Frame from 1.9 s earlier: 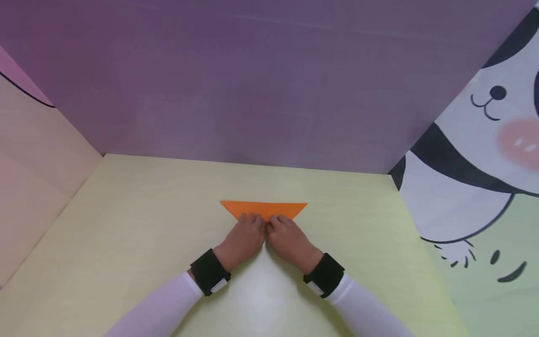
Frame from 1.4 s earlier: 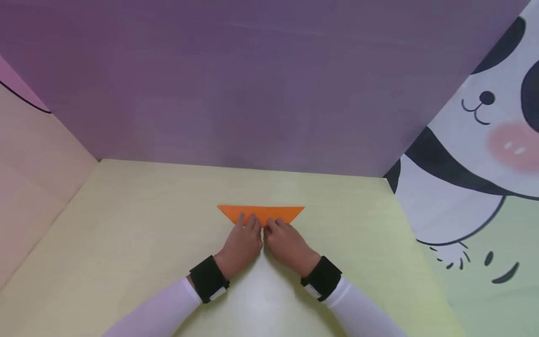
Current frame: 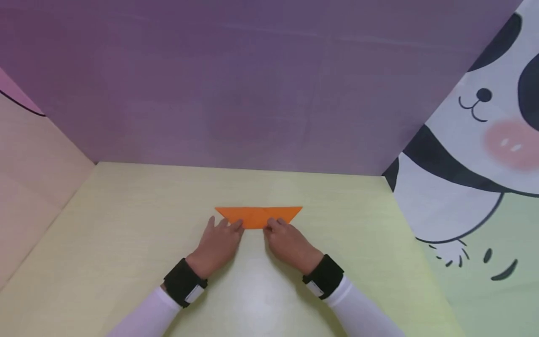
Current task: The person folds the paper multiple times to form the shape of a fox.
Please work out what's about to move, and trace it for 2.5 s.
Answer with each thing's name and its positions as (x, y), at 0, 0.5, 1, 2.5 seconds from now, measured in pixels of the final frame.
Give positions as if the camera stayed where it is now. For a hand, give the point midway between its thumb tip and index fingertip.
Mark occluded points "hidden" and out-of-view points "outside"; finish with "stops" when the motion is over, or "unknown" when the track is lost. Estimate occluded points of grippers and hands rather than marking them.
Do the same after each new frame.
left hand: (239, 233) (236, 231) (236, 231) (257, 219)
right hand: (270, 232) (270, 232) (270, 234) (297, 213)

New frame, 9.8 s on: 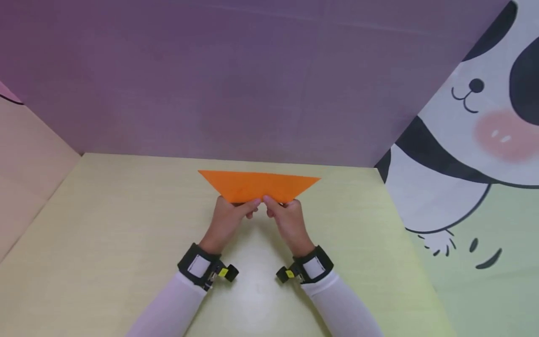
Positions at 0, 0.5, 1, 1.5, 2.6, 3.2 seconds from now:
orange folded paper: (259, 186) (263, 183) (261, 183) (255, 200) (253, 208) (255, 207)
left hand: (259, 200) (245, 195) (238, 193) (230, 208) (242, 206) (247, 208)
right hand: (267, 200) (273, 197) (284, 189) (284, 197) (289, 200) (285, 204)

